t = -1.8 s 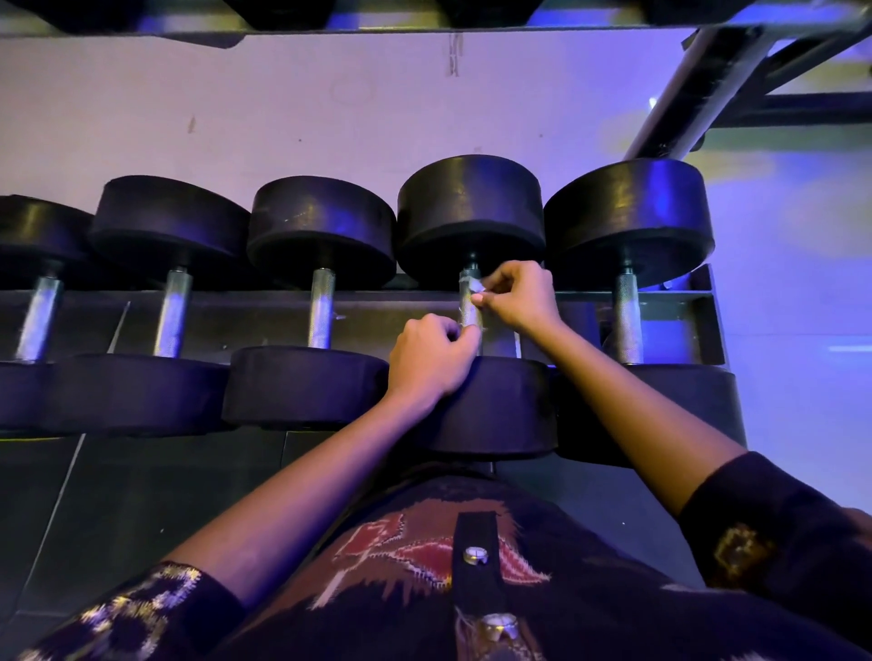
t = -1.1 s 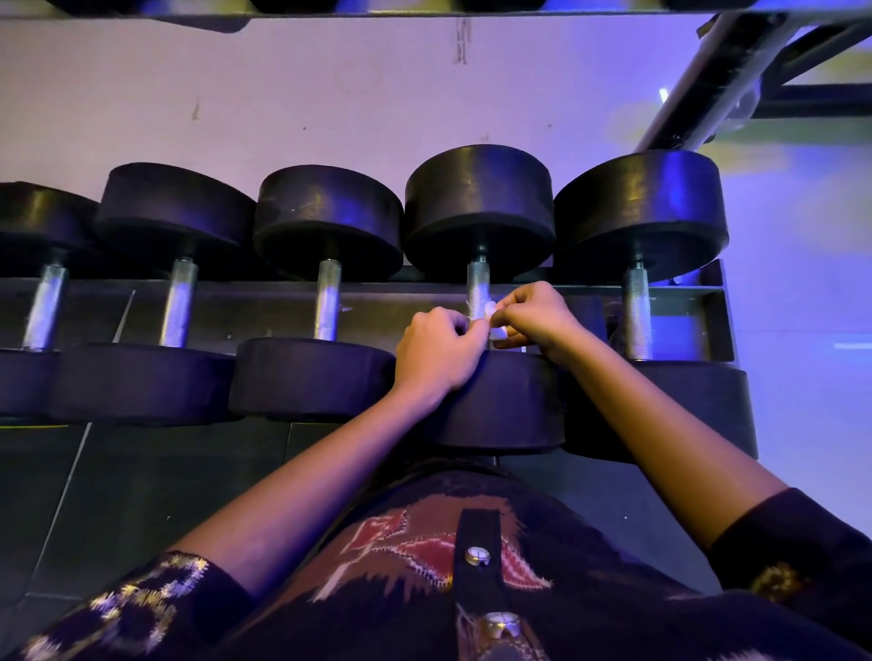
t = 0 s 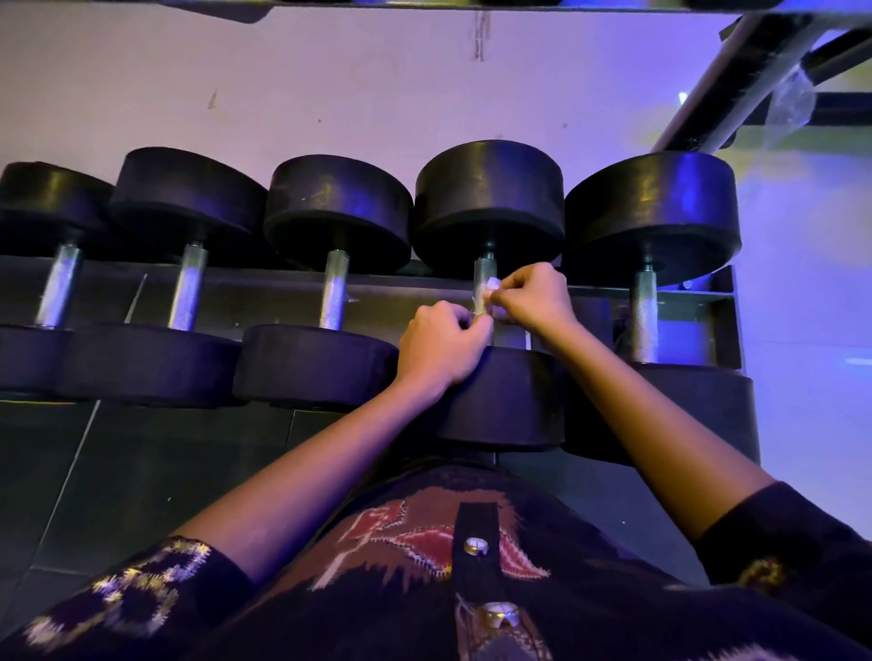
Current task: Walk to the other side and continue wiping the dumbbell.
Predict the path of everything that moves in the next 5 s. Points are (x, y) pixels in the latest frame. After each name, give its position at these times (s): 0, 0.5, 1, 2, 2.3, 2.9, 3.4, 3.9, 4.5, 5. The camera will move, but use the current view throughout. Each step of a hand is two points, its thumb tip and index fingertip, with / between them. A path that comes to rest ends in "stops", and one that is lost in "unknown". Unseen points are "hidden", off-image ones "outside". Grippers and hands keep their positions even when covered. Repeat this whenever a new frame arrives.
crumpled white wet wipe: (493, 292) (505, 277) (484, 290) (492, 269) (492, 321) (490, 327) (487, 309) (497, 307) (495, 309) (499, 295)
right hand: (486, 299)/(495, 305) (510, 289)/(505, 276) (483, 301)/(489, 298) (488, 267)/(496, 270) (495, 326)/(499, 324) (489, 334)/(490, 328) (485, 314)/(492, 312) (492, 307)/(499, 306) (495, 315)/(499, 308) (501, 297)/(502, 295)

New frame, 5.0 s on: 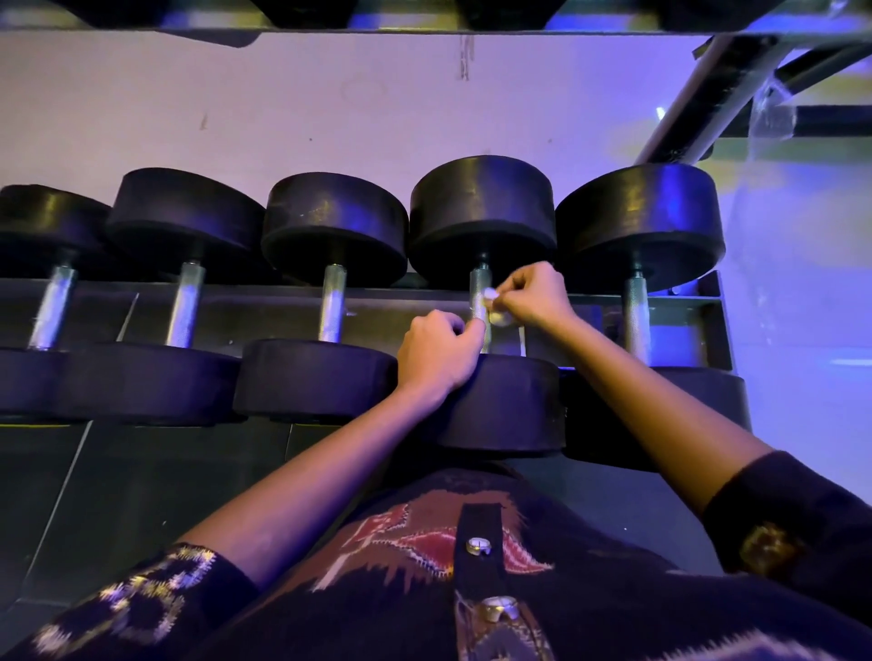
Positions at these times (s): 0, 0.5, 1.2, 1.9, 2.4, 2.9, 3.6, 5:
crumpled white wet wipe: (495, 304) (493, 291) (495, 315) (587, 295) (663, 306) (637, 325) (646, 293) (651, 349)
left hand: (475, 320)/(462, 350) (478, 322)/(464, 353) (480, 323)/(469, 351) (555, 310)/(548, 331) (658, 341)/(636, 374) (660, 350)/(641, 381) (661, 351)/(635, 378) (662, 354)/(630, 381)
right hand: (497, 307)/(498, 304) (494, 296)/(496, 294) (495, 317)/(498, 317) (583, 287)/(590, 294) (664, 309)/(665, 312) (649, 333)/(652, 342) (653, 302)/(655, 287) (667, 358)/(668, 351)

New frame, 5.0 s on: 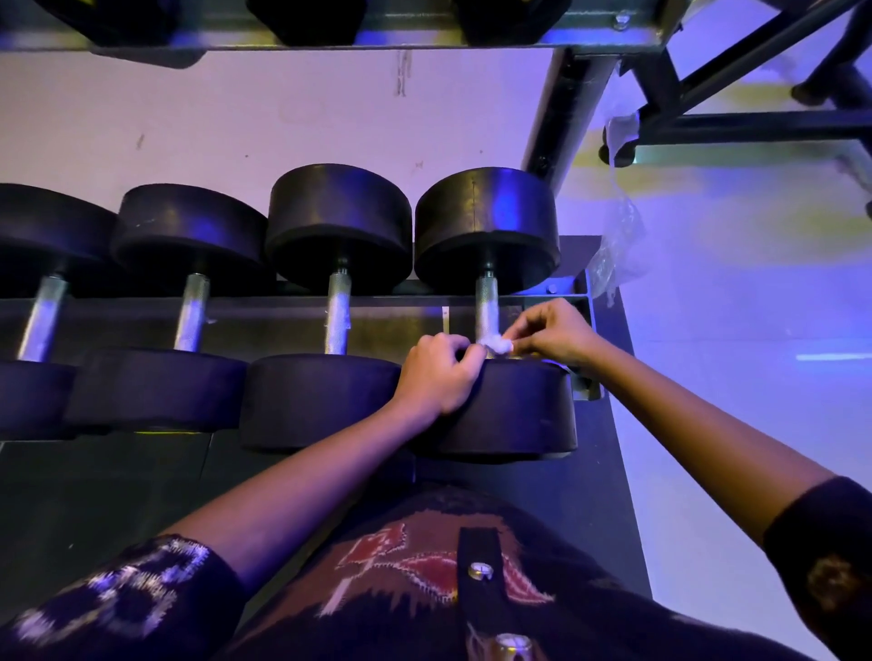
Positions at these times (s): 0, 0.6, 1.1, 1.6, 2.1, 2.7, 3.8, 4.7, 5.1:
crumpled white wet wipe: (497, 345) (499, 349) (499, 336) (499, 307) (502, 297) (505, 313) (501, 298) (499, 319) (489, 335)
right hand: (513, 353)/(512, 346) (508, 360)/(508, 352) (509, 345)/(507, 338) (507, 322)/(506, 313) (505, 313)/(505, 300) (485, 291)/(511, 306) (496, 307)/(503, 300) (499, 326)/(504, 321) (502, 345)/(500, 339)

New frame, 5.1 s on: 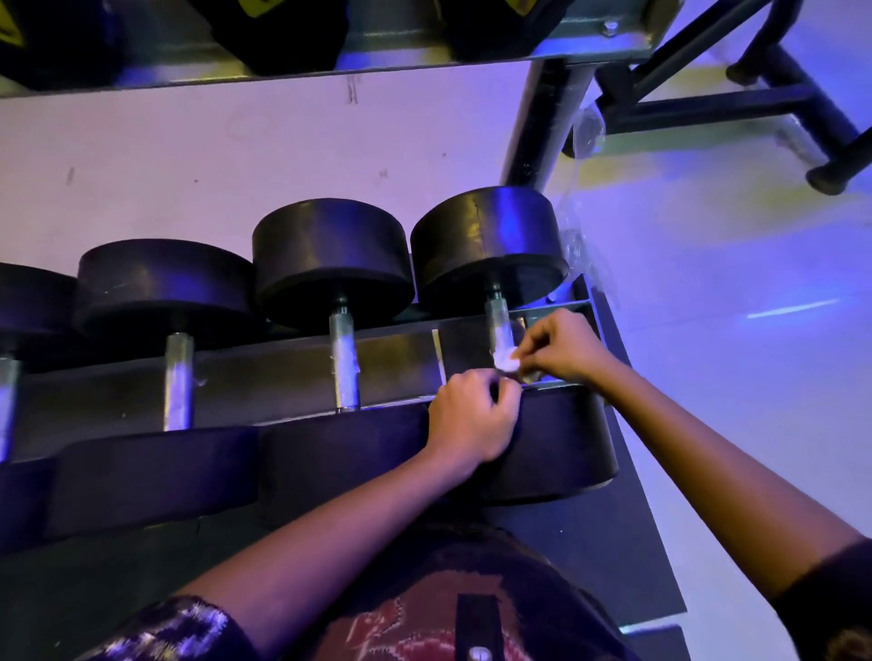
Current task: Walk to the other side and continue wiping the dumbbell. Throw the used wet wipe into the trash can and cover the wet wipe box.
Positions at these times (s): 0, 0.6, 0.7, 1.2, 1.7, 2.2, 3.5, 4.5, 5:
crumpled white wet wipe: (507, 360) (504, 352) (505, 359) (509, 350) (506, 340) (569, 318) hidden hidden hidden
left hand: (508, 378)/(492, 406) (510, 376)/(493, 402) (511, 375)/(491, 403) (510, 381)/(490, 409) (504, 379)/(490, 403) (511, 354)/(517, 362) unknown
right hand: (522, 368)/(520, 363) (519, 358)/(514, 351) (522, 368)/(517, 361) (514, 357)/(516, 350) (509, 349)/(515, 347) (570, 330)/(576, 309) unknown

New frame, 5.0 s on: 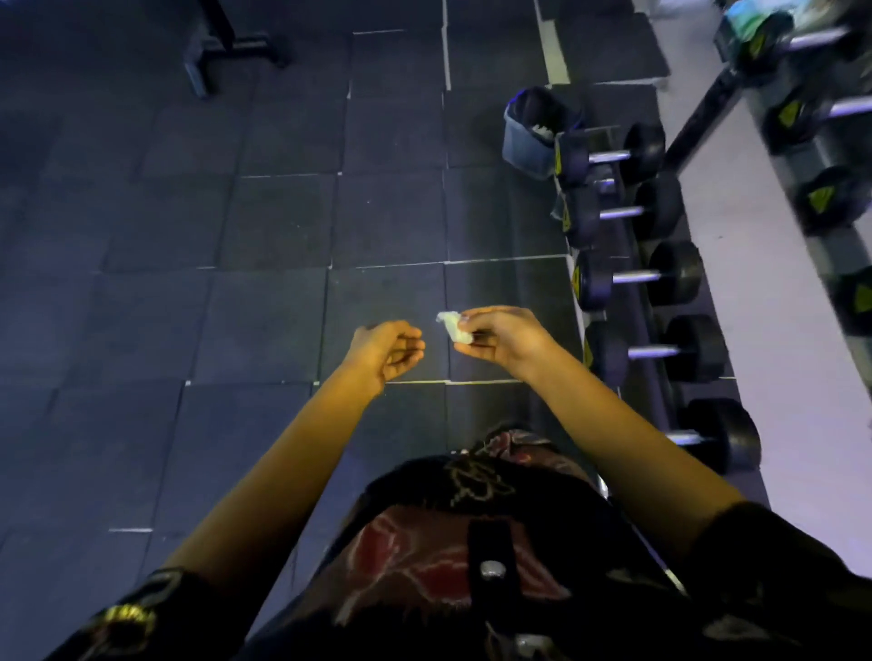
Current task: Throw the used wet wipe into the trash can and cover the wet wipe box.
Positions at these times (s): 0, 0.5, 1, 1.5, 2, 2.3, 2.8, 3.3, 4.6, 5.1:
crumpled white wet wipe: (454, 326) (510, 89) (548, 3) (565, 18) hidden hidden hidden hidden hidden hidden
left hand: (415, 332)/(420, 337) (488, 97)/(491, 95) outside (555, 3)/outside (547, 53)/(548, 48) (561, 39)/(562, 35) outside outside (762, 12)/(773, 10) (753, 21)/(773, 16)
right hand: (461, 330)/(461, 324) (512, 91)/(513, 85) (550, 8)/(552, 2) (563, 21)/(566, 14) (561, 69)/(561, 77) (569, 58)/(570, 63) (615, 5)/outside (685, 15)/(687, 13) outside/(790, 29) (781, 16)/(786, 33)

